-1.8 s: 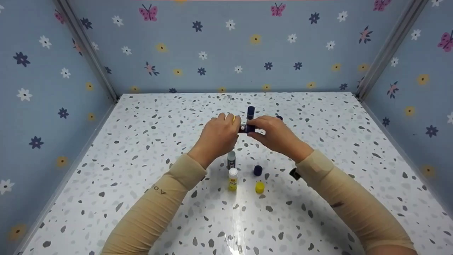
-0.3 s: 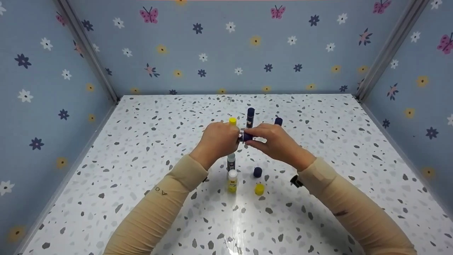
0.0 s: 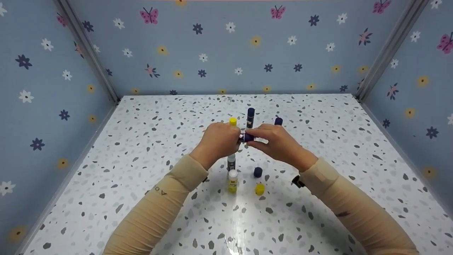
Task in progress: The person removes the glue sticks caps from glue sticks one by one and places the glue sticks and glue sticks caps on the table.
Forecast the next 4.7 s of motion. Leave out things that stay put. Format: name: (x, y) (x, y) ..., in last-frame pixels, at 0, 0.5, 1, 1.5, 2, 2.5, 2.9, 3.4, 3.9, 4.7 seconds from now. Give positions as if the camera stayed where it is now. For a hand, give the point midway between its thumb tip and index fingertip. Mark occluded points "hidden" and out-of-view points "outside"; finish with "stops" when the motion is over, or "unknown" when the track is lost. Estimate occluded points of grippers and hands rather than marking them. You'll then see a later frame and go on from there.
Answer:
dark blue glue stick: (241, 137) (221, 131) (223, 131) (224, 129) (220, 126) (215, 124) (216, 124) (215, 124) (217, 123) (226, 134)
dark blue glue stick cap: (249, 137) (265, 130) (263, 129) (258, 130) (255, 139) (256, 148) (257, 153) (256, 157) stops
left hand: (231, 136) (211, 131) (214, 130) (222, 132) (223, 127) (216, 125) (215, 125) (216, 125) (219, 124) (223, 132)
right hand: (240, 136) (256, 129) (254, 128) (251, 127) (249, 138) (250, 145) (250, 151) (250, 156) stops

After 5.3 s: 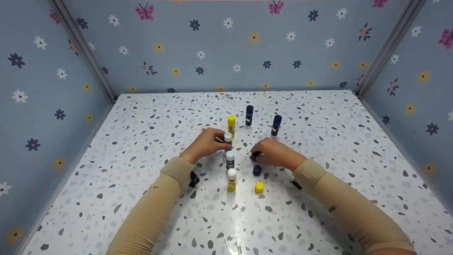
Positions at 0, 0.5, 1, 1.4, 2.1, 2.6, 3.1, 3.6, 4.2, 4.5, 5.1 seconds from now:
dark blue glue stick: (275, 129) (275, 129) (275, 129) (275, 129) (275, 129) (275, 129) (275, 129) (275, 130) (275, 130) (273, 124) (264, 121)
left hand: (225, 143) (227, 145) (227, 145) (227, 146) (221, 146) (214, 137) (211, 136) (208, 138) (204, 128) (208, 119) (223, 115)
right hand: (248, 156) (248, 155) (249, 156) (249, 157) (251, 147) (259, 126) (267, 116) (268, 118) (269, 122) (269, 117) (264, 115)

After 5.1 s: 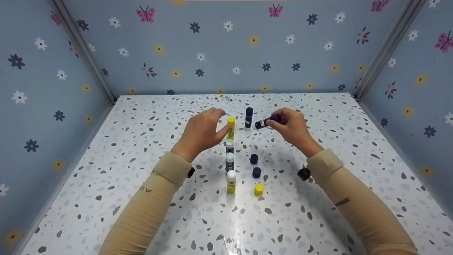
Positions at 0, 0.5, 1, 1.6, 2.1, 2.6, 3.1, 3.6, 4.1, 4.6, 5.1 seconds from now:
dark blue glue stick: (263, 123) (250, 126) (247, 127) (245, 130) (243, 132) (243, 134) (241, 136) (241, 137) (224, 131) (220, 126) (215, 120)
dark blue glue stick cap: (276, 118) (265, 121) (257, 124) (254, 128) (253, 132) (252, 134) (250, 136) (250, 137) (263, 132) (260, 131) (257, 129)
left hand: (222, 117) (237, 126) (238, 127) (235, 130) (231, 130) (231, 132) (229, 135) (229, 136) (214, 132) (215, 128) (216, 122)
right hand: (264, 117) (255, 119) (245, 124) (243, 127) (242, 131) (242, 134) (241, 135) (241, 135) (253, 131) (250, 129) (249, 126)

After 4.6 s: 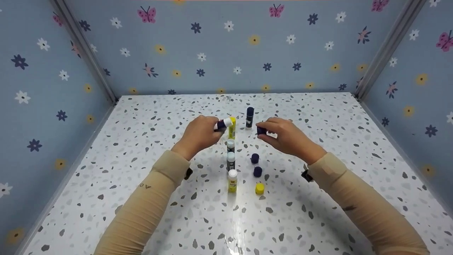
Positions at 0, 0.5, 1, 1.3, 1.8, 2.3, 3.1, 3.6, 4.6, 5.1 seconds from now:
dark blue glue stick: (222, 125) (216, 120) (213, 117) (213, 117) (212, 118) (215, 119) (224, 133) (228, 134) stops
dark blue glue stick cap: (261, 130) (257, 129) (254, 133) (253, 137) (253, 142) stops
left hand: (216, 128) (217, 122) (212, 117) (211, 117) (212, 116) (215, 119) (221, 131) (224, 133) (225, 134) (217, 125)
right hand: (251, 129) (250, 126) (247, 132) (247, 135) (247, 140) (247, 144) (247, 144) (247, 143) (247, 141) (247, 138)

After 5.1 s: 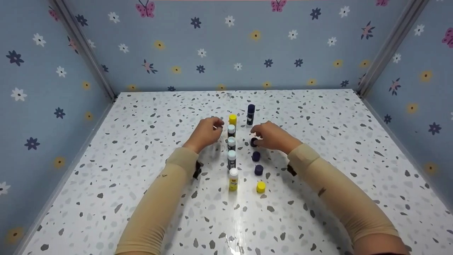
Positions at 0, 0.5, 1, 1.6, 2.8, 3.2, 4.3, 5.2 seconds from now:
yellow glue stick: (235, 127) (235, 127) (234, 124) (232, 119) (242, 124) (247, 131) (249, 116) (246, 124)
yellow glue stick cap: (233, 118) (233, 118) (234, 116) (230, 111) (235, 109) (241, 113) (266, 106) (259, 123)
left hand: (218, 123) (227, 112) (232, 116) (227, 112) (236, 109) (242, 114) (245, 115) (236, 123)
right hand: (247, 136) (249, 135) (254, 135) (256, 133) (244, 120) (238, 123) (252, 109) (249, 121)

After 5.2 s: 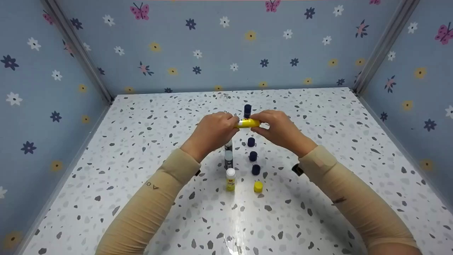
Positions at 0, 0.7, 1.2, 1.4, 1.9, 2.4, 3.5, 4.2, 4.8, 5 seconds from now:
yellow glue stick: (241, 124) (242, 125) (240, 124) (240, 125) (239, 126) (219, 123) (223, 118) (215, 109) (217, 105) (217, 105)
yellow glue stick cap: (255, 123) (249, 126) (247, 126) (247, 126) (247, 126) (263, 120) (254, 117) (251, 125) (249, 131) (249, 131)
left hand: (232, 123) (232, 119) (230, 121) (230, 122) (230, 124) (211, 123) (221, 121) (218, 109) (215, 105) (216, 102)
right hand: (245, 121) (239, 124) (238, 124) (237, 124) (238, 125) (253, 119) (248, 116) (246, 123) (243, 130) (243, 131)

